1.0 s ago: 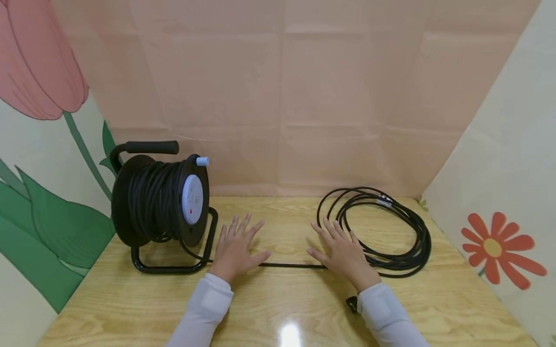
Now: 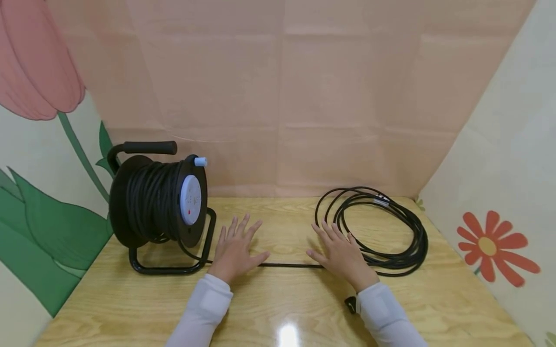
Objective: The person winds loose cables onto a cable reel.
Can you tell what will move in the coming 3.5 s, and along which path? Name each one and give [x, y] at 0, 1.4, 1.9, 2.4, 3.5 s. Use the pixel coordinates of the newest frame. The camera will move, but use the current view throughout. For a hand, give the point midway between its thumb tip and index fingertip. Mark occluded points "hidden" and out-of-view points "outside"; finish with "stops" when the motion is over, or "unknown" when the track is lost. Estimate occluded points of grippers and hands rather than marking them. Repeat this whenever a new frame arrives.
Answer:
left hand: [279, 237] [243, 194] [167, 155] [155, 140] [155, 136]

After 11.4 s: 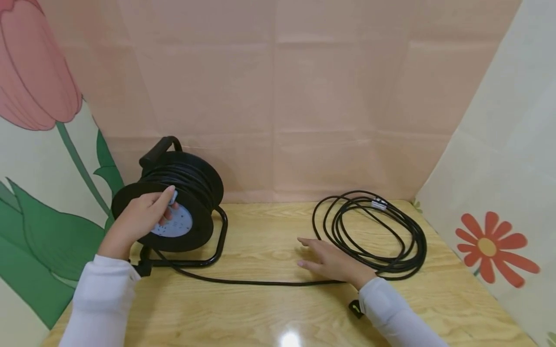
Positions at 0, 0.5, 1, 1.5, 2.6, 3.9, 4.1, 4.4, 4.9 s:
left hand: [190, 200] [191, 198] [192, 197] [193, 197] [190, 198] [189, 200] [188, 193] [190, 194] [199, 208]
right hand: [313, 250] [305, 263] [301, 282] [301, 284] [320, 251] [373, 230] [378, 231] [378, 230] [369, 228]

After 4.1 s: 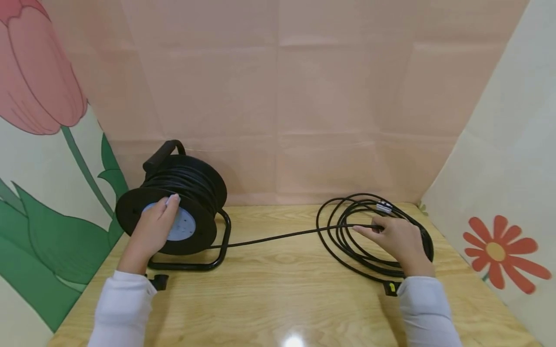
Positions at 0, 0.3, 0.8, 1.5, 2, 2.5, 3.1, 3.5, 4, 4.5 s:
left hand: [192, 197] [193, 198] [202, 212] [219, 222] [224, 224] [221, 236] [218, 253] [216, 253] [210, 257] [202, 258]
right hand: [383, 234] [383, 234] [374, 232] [359, 234] [348, 238] [332, 241] [323, 246] [319, 248] [311, 242] [305, 242]

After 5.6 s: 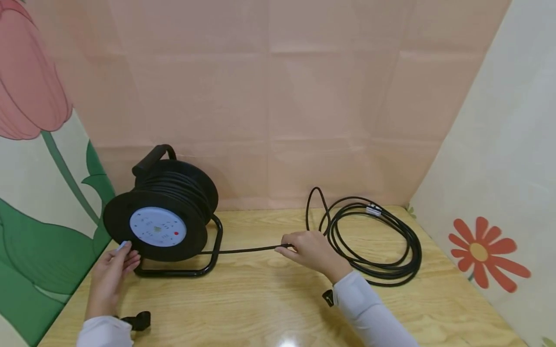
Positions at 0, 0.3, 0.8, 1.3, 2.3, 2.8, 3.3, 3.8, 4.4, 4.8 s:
left hand: [145, 246] [143, 245] [127, 236] [123, 223] [132, 205] [145, 201] [162, 199] [176, 201] [191, 208] [188, 207]
right hand: [294, 250] [294, 251] [284, 249] [278, 251] [271, 250] [261, 250] [251, 246] [241, 245] [233, 250] [245, 250]

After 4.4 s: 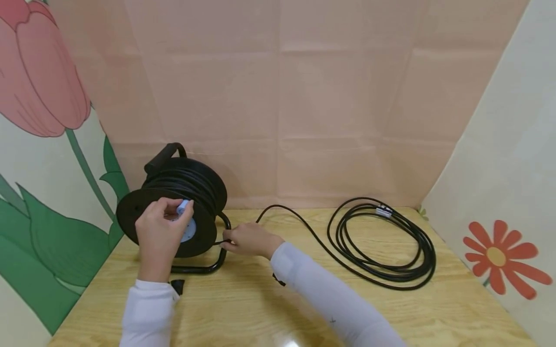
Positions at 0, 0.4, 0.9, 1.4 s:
right hand: [241, 248] [252, 248] [281, 232] [315, 218]

